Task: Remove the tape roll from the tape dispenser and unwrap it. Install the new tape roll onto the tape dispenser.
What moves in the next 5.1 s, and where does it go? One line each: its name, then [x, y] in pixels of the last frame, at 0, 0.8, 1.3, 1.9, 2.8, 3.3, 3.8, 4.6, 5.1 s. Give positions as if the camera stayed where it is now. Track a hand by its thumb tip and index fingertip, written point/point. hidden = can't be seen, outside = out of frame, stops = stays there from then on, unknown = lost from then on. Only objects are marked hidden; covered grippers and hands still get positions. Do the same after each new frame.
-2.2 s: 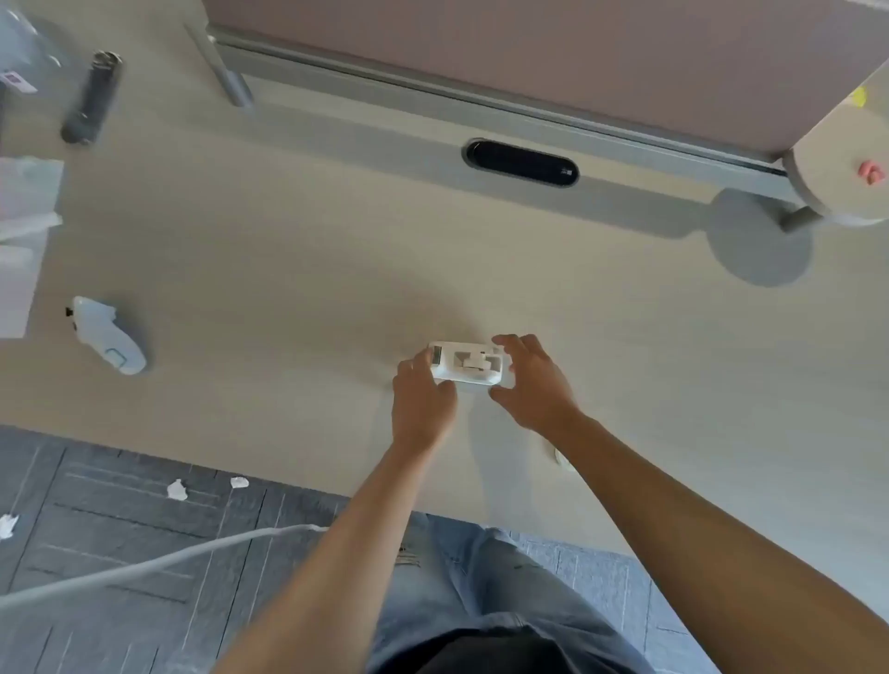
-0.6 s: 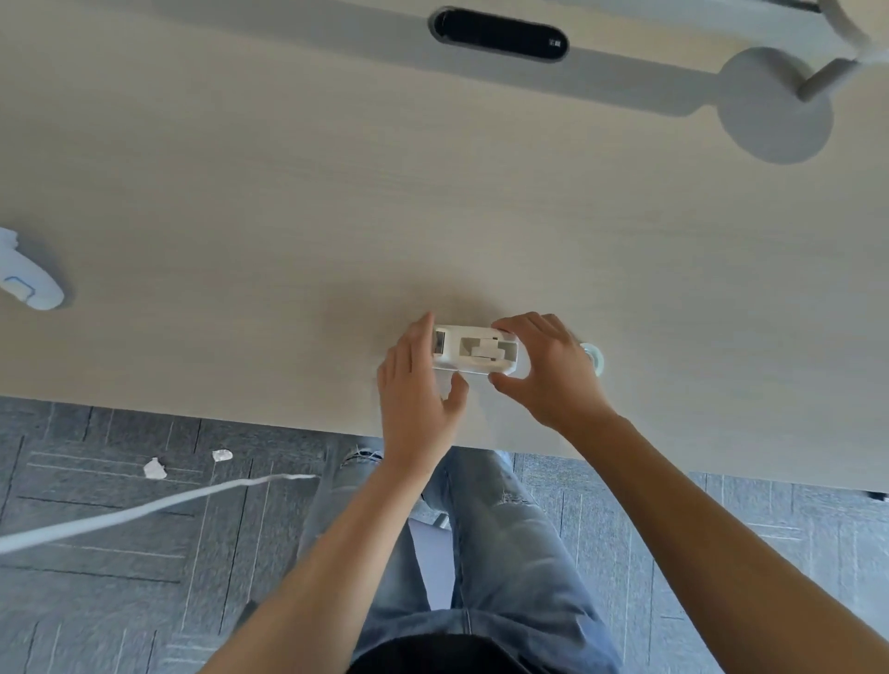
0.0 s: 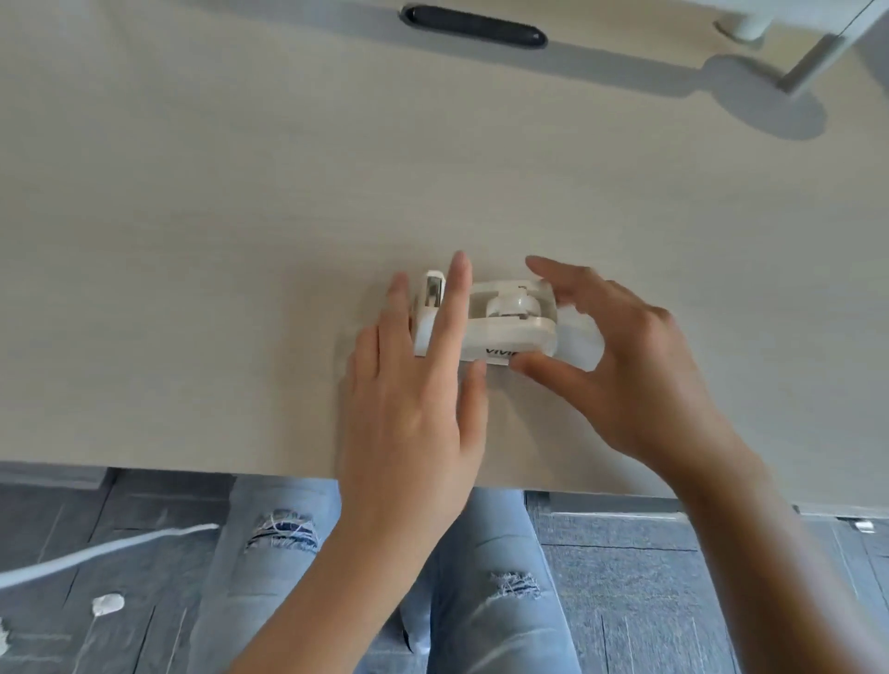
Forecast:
empty tape roll core: [511, 302] [507, 305] [519, 310] [590, 303] [714, 423] [752, 477] [749, 492] [725, 436] [731, 425]
white square spindle hub: [511, 311] [515, 314] [519, 316] [592, 306] [720, 427] [761, 484] [759, 498] [820, 440] [813, 386]
left hand: [468, 357]/[445, 262] [469, 372]/[464, 301] [466, 369]/[469, 300] [567, 338]/[548, 293] [678, 408]/[697, 415] [714, 453]/[736, 464] [713, 469]/[750, 496] [715, 420]/[728, 423] [738, 382]/[697, 350]
right hand: [516, 358]/[539, 267] [496, 309]/[500, 300] [543, 309]/[544, 308] [629, 295]/[608, 301] [783, 456]/[729, 424] [825, 517]/[790, 495] [811, 524]/[770, 500] [815, 444]/[833, 428] [819, 387]/[831, 364]

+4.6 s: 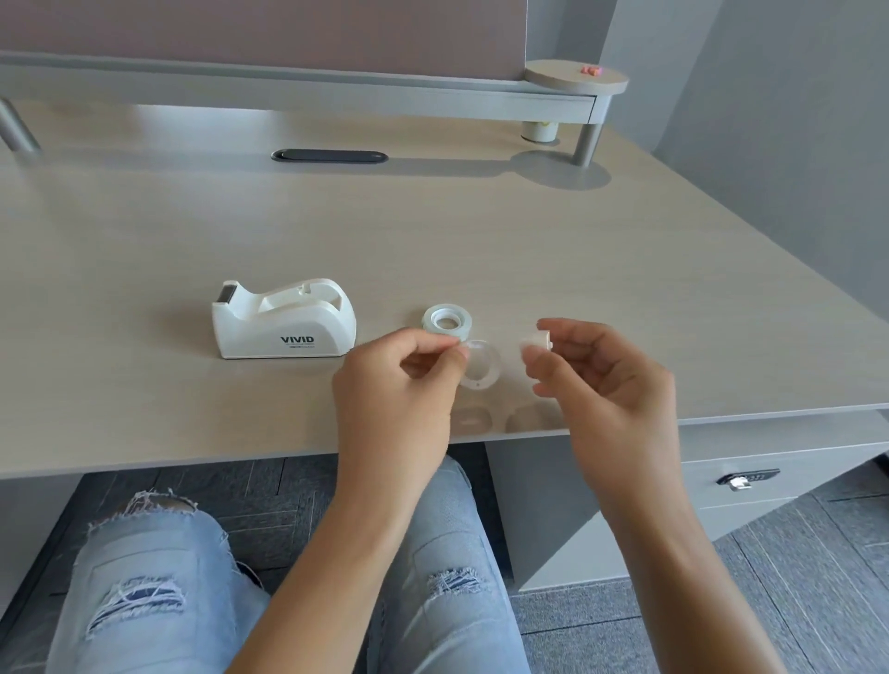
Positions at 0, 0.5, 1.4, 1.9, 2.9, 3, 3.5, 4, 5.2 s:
empty tape roll core: [476, 364] [507, 368] [507, 368] [507, 368] hidden hidden hidden hidden hidden
white square spindle hub: [536, 343] [540, 313] [534, 306] [492, 281] [380, 268] [370, 269] [336, 287] [339, 299] [359, 317]
full clear tape roll: [447, 321] [455, 323] [459, 304] [452, 290] [363, 273] [355, 273] [325, 287] [327, 294] [338, 313]
left hand: [459, 349]/[467, 348] [491, 325]/[457, 309] [472, 339]/[456, 284] [473, 317]/[458, 274] [353, 296]/[355, 258] [345, 296]/[348, 256] [314, 304]/[318, 266] [324, 313]/[323, 274] [333, 324]/[339, 290]
right hand: [534, 348]/[542, 332] [547, 313]/[541, 291] [539, 304]/[535, 288] [498, 301]/[503, 268] [400, 272]/[398, 246] [388, 273]/[386, 254] [361, 303]/[344, 271] [366, 299]/[347, 279] [393, 306]/[354, 296]

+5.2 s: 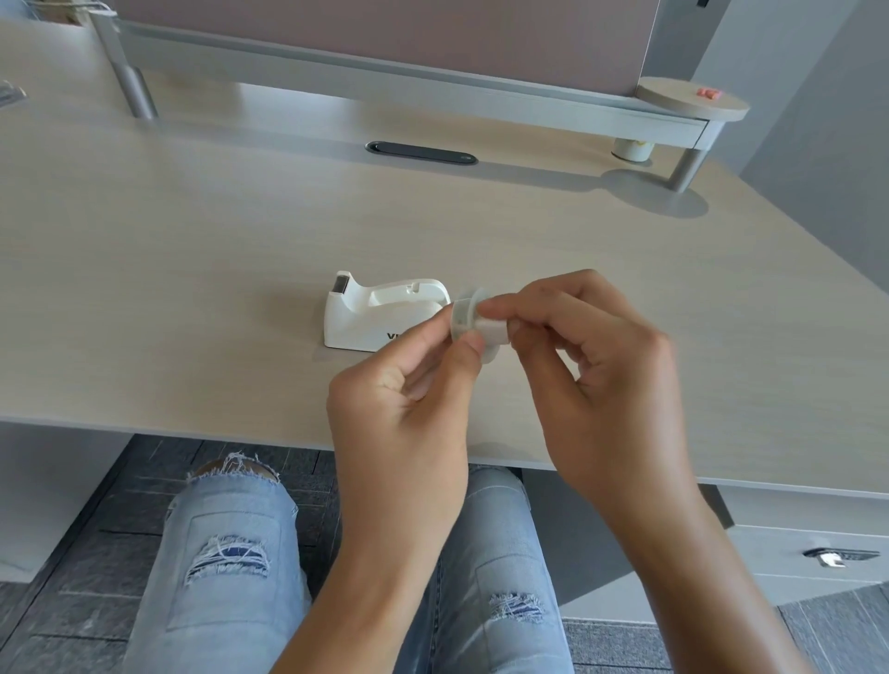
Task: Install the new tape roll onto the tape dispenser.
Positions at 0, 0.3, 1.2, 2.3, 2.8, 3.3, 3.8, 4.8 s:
white square spindle hub: [492, 329] [497, 317] [498, 320] [498, 336] [487, 340] [482, 344] [481, 348] [443, 252]
full clear tape roll: [475, 324] [482, 317] [492, 317] [495, 336] [482, 340] [479, 342] [478, 347] [444, 249]
left hand: [474, 336]/[495, 304] [477, 331]/[492, 296] [466, 337]/[488, 309] [482, 344]/[489, 327] [470, 345]/[475, 328] [466, 348]/[469, 336] [471, 356]/[467, 339] [333, 294]/[329, 262]
right hand: [526, 324]/[492, 308] [530, 315]/[518, 289] [522, 328]/[519, 290] [518, 341]/[513, 322] [504, 343]/[498, 326] [500, 346]/[485, 330] [502, 354]/[486, 337] [441, 251]/[452, 239]

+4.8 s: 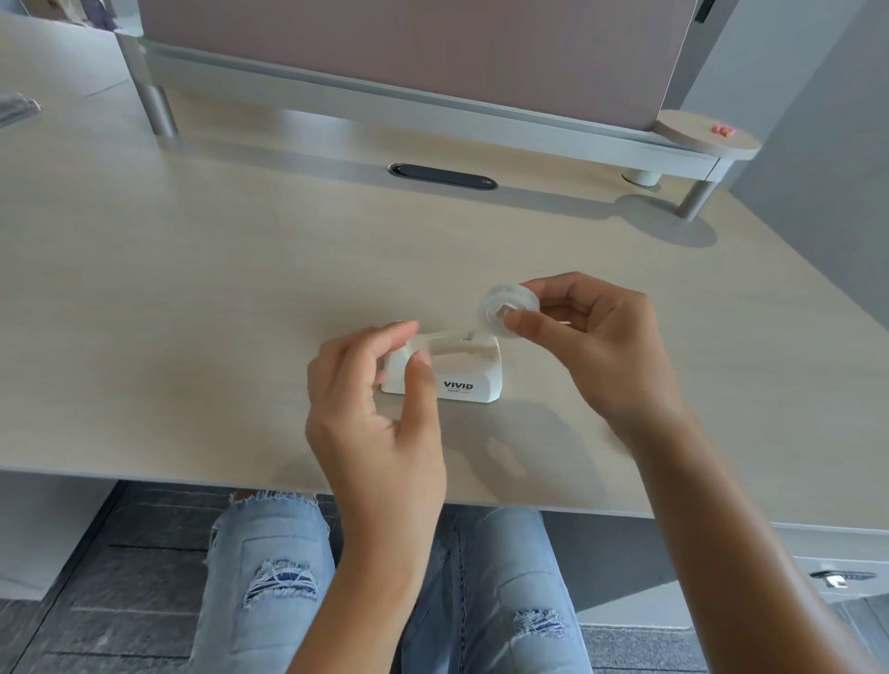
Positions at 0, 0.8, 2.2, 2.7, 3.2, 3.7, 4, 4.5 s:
white square spindle hub: [508, 314] [505, 332] [468, 348] [462, 352] [467, 350] [471, 348] [474, 347] hidden
full clear tape roll: [510, 311] [507, 330] [469, 341] [462, 344] [457, 343] [465, 343] [473, 339] [462, 343]
left hand: [412, 358]/[410, 329] [496, 335]/[493, 326] [453, 383]/[401, 330] [449, 382]/[398, 328] [448, 381]/[399, 318] [451, 379]/[427, 332] [452, 372]/[439, 340] [454, 370]/[438, 326]
right hand: [509, 314]/[517, 301] [518, 334]/[509, 327] [471, 348]/[474, 333] [478, 349]/[475, 336] [470, 349]/[466, 325] [483, 348]/[486, 338] [500, 351]/[501, 338] [483, 345]/[478, 337]

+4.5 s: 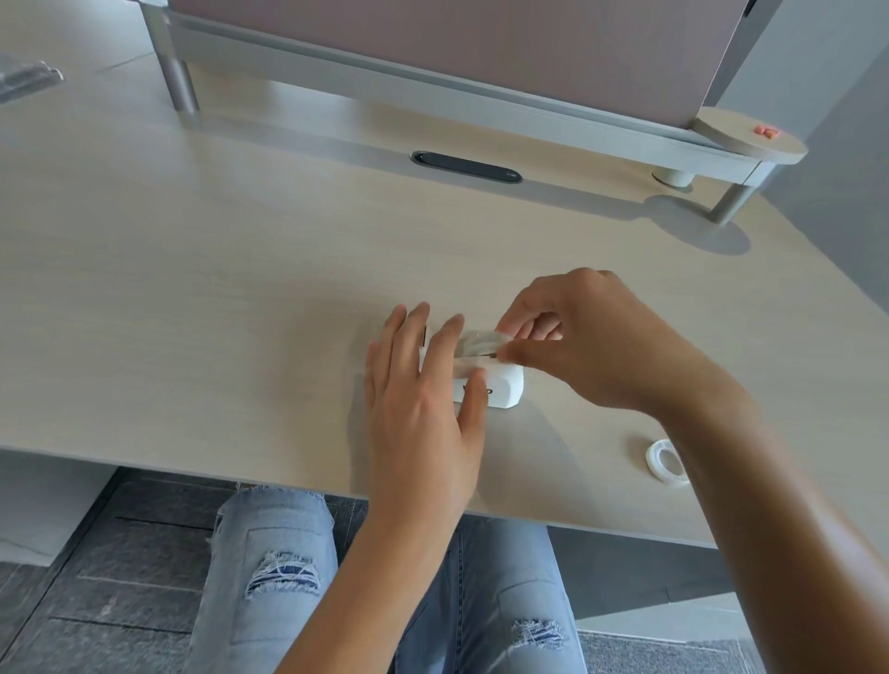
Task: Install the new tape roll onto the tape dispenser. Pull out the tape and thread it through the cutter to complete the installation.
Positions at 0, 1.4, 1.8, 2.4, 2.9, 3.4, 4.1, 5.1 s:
white tape dispenser: [469, 375] [469, 375] [469, 375] [469, 375] [469, 375] [469, 375] [451, 373] [455, 371]
full clear tape roll: [482, 345] [496, 349] [503, 350] [503, 350] hidden hidden [486, 352] [485, 352]
left hand: [471, 373]/[457, 326] [482, 350]/[486, 326] [479, 331]/[490, 324] [469, 329]/[484, 333] [467, 317]/[472, 318] [464, 307]/[466, 296] [375, 317]/[397, 293] [340, 310]/[339, 290]
right hand: [503, 348]/[499, 339] [501, 356]/[507, 323] [501, 354]/[507, 321] [501, 354]/[506, 322] [503, 352]/[505, 320] [493, 351]/[497, 317] [472, 364]/[482, 313] [474, 365]/[487, 316]

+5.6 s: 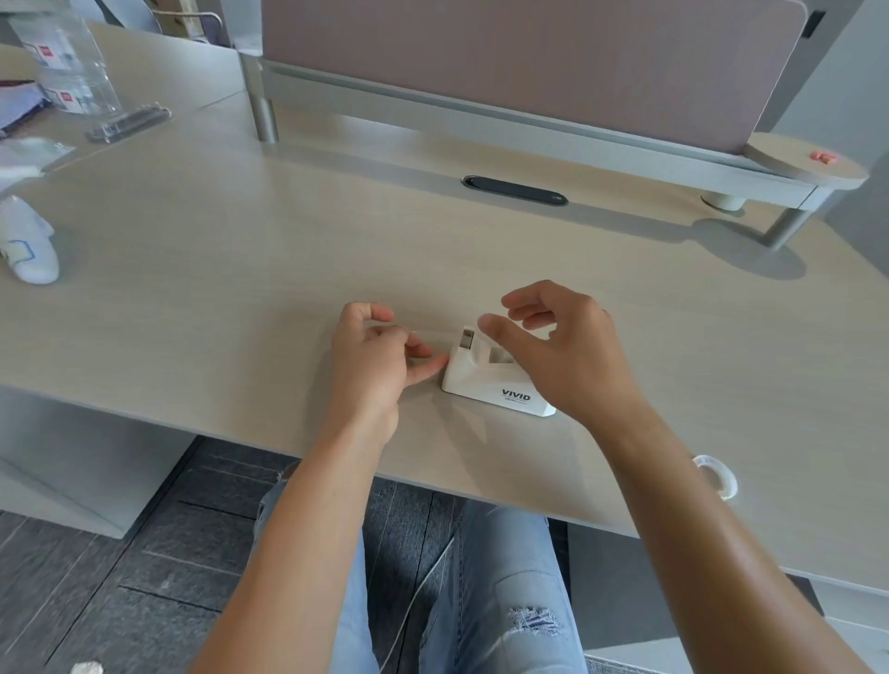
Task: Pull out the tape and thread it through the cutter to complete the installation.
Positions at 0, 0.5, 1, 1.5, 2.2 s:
left hand: [397, 342]/[395, 314] [440, 334]/[418, 326] [414, 342]/[401, 329] [418, 382]/[456, 338] [468, 399]/[453, 424]
right hand: [486, 316]/[504, 305] [466, 332]/[481, 319] [464, 333]/[487, 317] [463, 333]/[486, 315] [643, 279]/[635, 256]

